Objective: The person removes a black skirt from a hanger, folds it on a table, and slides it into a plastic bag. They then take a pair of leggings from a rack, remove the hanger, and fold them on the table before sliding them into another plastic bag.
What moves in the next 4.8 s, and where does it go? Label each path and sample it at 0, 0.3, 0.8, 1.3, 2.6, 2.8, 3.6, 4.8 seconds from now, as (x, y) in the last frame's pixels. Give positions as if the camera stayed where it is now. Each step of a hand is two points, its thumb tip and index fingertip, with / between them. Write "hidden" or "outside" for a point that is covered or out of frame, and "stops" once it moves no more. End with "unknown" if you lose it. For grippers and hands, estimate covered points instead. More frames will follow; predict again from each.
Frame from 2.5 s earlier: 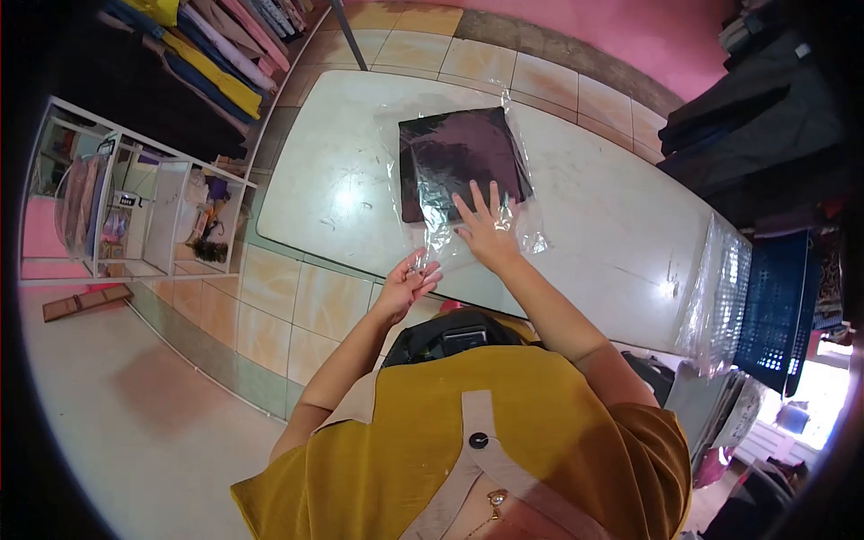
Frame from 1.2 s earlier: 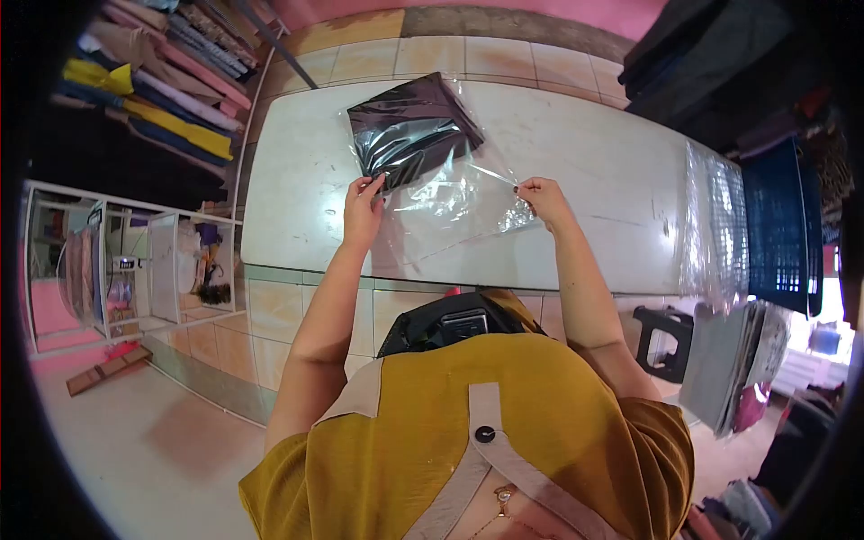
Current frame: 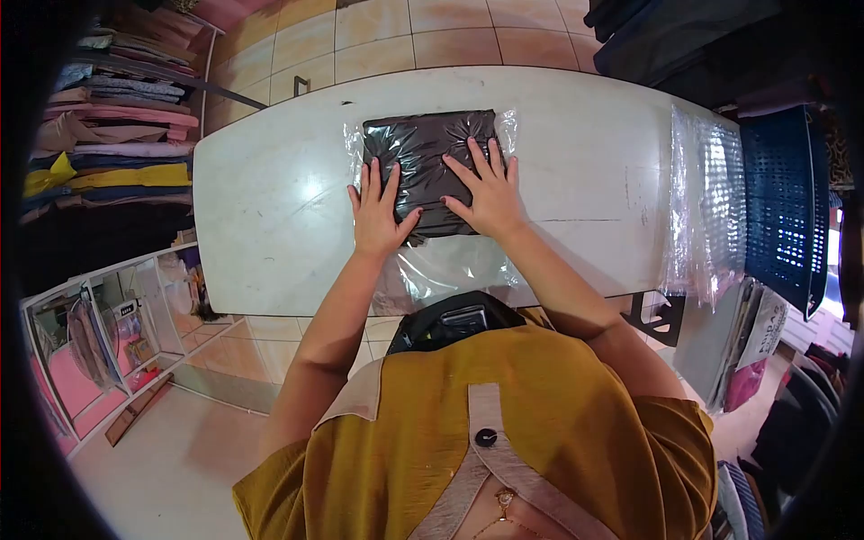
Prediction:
left hand: (419, 209)/(396, 164) (410, 207)/(395, 168) (361, 266)/(384, 251) (366, 264)/(378, 250) (391, 216)/(366, 186) (428, 205)/(412, 161) (392, 198)/(391, 165) (356, 185)/(373, 172)
right hand: (445, 202)/(448, 159) (453, 191)/(451, 159) (524, 261)/(500, 248) (516, 252)/(504, 242) (514, 194)/(511, 206) (516, 194)/(513, 203) (476, 186)/(468, 153) (513, 175)/(489, 165)

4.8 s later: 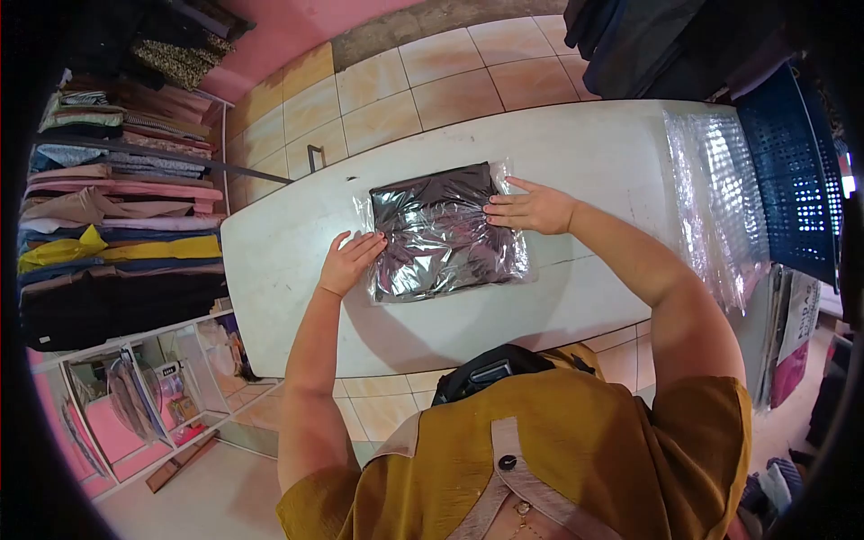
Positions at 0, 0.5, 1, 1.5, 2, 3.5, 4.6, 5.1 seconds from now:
black skirt in clear plastic bag: (440, 232) (427, 195) (466, 244) (466, 244) (466, 244) (466, 244) (509, 320) (592, 411)
left hand: (371, 255)/(385, 242) (342, 221)/(355, 221) (375, 263)/(359, 252) (387, 249)/(355, 231) (373, 234)/(341, 219) (382, 250)/(359, 236) (451, 341)/(449, 331) (532, 423)/(529, 414)
right hand: (516, 224)/(491, 220) (521, 187)/(521, 198) (538, 218)/(551, 189) (509, 212)/(521, 175) (530, 191)/(552, 160) (569, 250)/(573, 237) (548, 288)/(552, 271) (621, 385)/(624, 368)

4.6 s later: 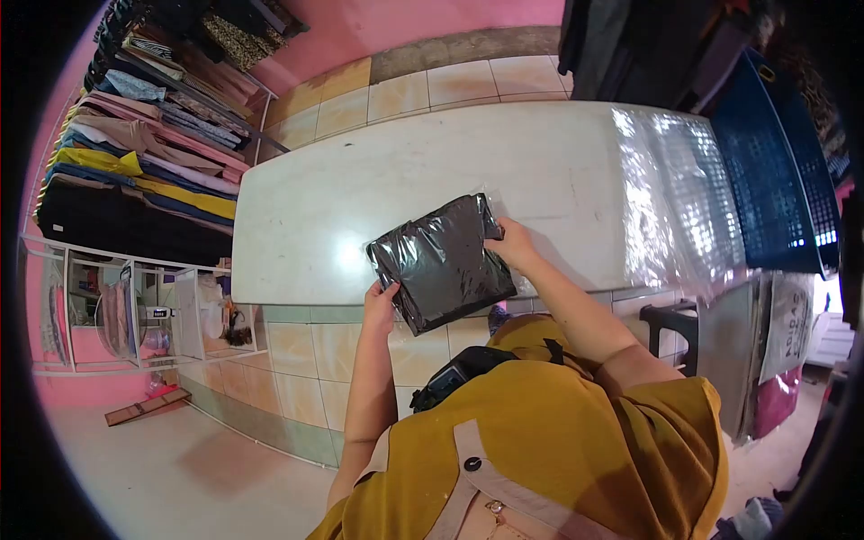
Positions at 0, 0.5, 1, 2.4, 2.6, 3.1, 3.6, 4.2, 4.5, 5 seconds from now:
black skirt in clear plastic bag: (443, 262) (520, 379) (706, 370) (796, 324) (792, 324) (786, 322) (788, 320) (796, 320) stops
left hand: (396, 282)/(396, 275) (463, 390)/(461, 380) (652, 377)/(656, 359) (796, 322)/(805, 293) (792, 321)/(800, 291) unknown
right hand: (484, 243)/(492, 230) (559, 363)/(565, 346) (734, 366)/(740, 352) (809, 297)/(815, 282) (806, 296)/(812, 281) (804, 295)/(809, 281) (808, 293)/(811, 277) (809, 319)/(808, 314) (800, 272)/(799, 263) unknown

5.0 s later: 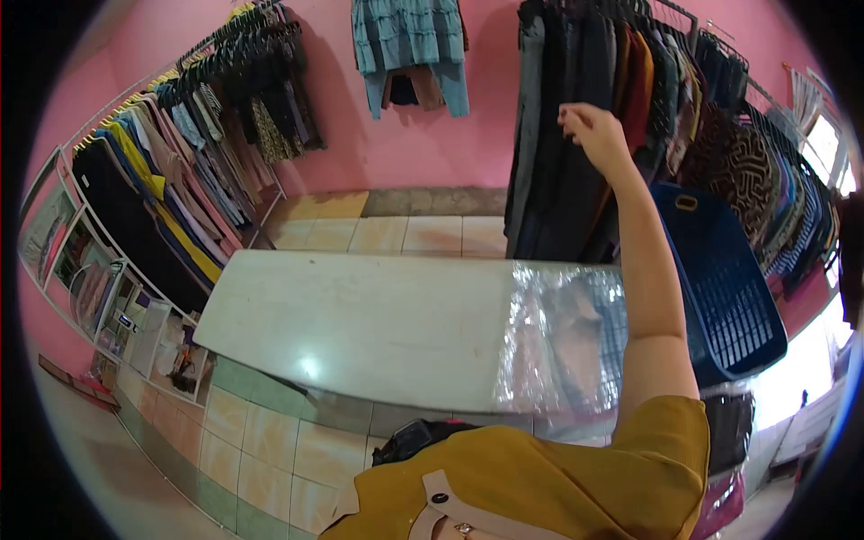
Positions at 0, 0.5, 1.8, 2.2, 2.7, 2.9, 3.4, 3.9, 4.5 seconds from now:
gray leggings with black waistband: (527, 135) (527, 125) (388, 363) (391, 381) (389, 386) (385, 383) (388, 352) (375, 348) (393, 346)
black clothes hanger: hidden outside (378, 295) (356, 304) (369, 322) (400, 324) (452, 274) (423, 298) (386, 291)
left hand: (347, 463)/(342, 459) (316, 413)/(310, 410) (299, 374)/(294, 372) (316, 325)/(316, 322) (311, 323)/(307, 324) (298, 322)/(294, 324) (306, 340)/(300, 341) (333, 332)/(335, 309) (339, 317)/(332, 301)
right hand: (566, 114)/(564, 108) (528, 8)/(534, 9) (424, 353)/(427, 349) (414, 359)/(420, 355) (373, 326)/(379, 330) (419, 319)/(419, 323) (480, 271)/(450, 279) (450, 281)/(426, 298) (416, 270)/(395, 289)

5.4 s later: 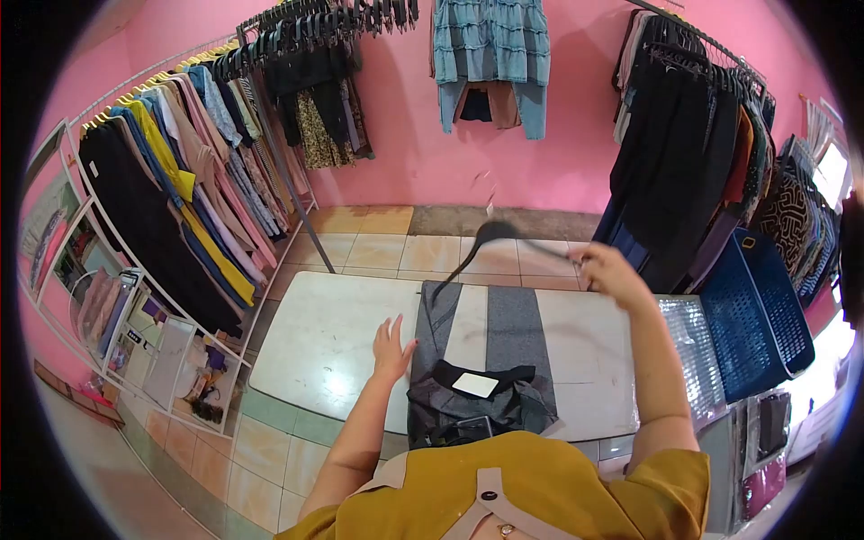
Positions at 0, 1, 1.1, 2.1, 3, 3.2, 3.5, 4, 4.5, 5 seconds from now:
gray leggings with black waistband: (479, 378) (479, 378) (479, 378) (440, 394) (429, 420) (428, 420) (429, 378) (444, 379) (439, 389) (446, 381)
black clothes hanger: (497, 229) (420, 6) (418, 12) hidden hidden hidden hidden hidden hidden hidden
left hand: (414, 341)/(405, 320) (408, 386)/(380, 364) (408, 387)/(380, 364) (357, 343)/(363, 333) (356, 395)/(348, 362) (344, 399)/(345, 378) (303, 348)/(306, 343) (304, 366)/(314, 354) (298, 337)/(302, 332) (317, 324)/(325, 306)
right hand: (587, 268)/(572, 255) (434, 28)/(435, 27) (429, 32)/(431, 32) (506, 337)/(514, 318) (420, 324)/(403, 317) (471, 310)/(469, 307) (582, 317)/(586, 306) (587, 403)/(592, 391) (604, 394)/(608, 390) (600, 338)/(598, 330)

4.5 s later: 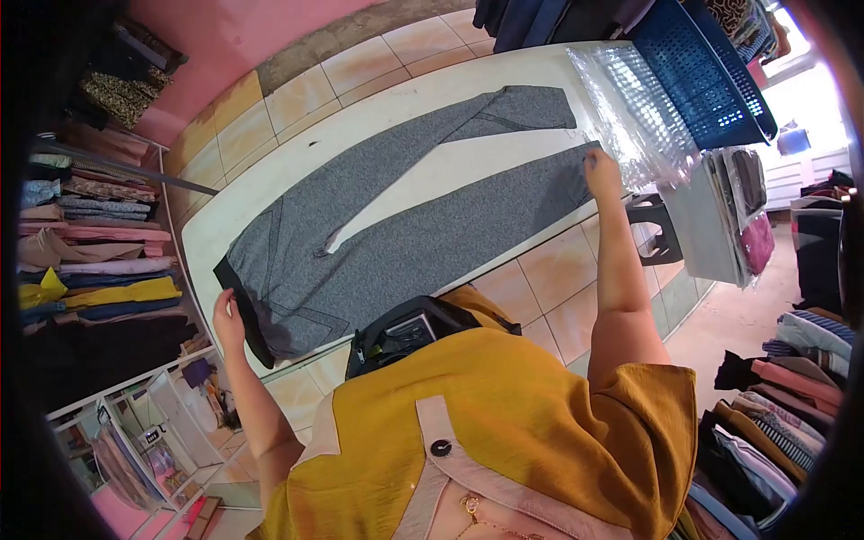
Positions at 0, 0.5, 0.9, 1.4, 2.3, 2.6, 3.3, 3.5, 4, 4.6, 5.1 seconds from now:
gray leggings with black waistband: (398, 229) (402, 203) (405, 195) (416, 210) (436, 235) (441, 230) (414, 227) (414, 227) (443, 197) (394, 217) (376, 233)
left hand: (231, 299)/(230, 290) (236, 264)/(228, 240) (233, 268)/(227, 244) (231, 275)/(224, 266) (239, 324)/(230, 317) (220, 309)/(197, 298) (280, 282)/(262, 266) (301, 252)/(291, 233) (356, 249)/(351, 216) (313, 211)/(355, 204) (380, 227)/(349, 204)
right hand: (586, 160)/(588, 155) (551, 98)/(545, 90) (560, 92)/(553, 84) (591, 125)/(583, 117) (610, 192)/(609, 190) (622, 175)/(626, 162) (546, 166)/(558, 145) (544, 155)/(555, 134) (599, 157)/(617, 160) (507, 173)/(515, 151) (511, 232)/(515, 214)

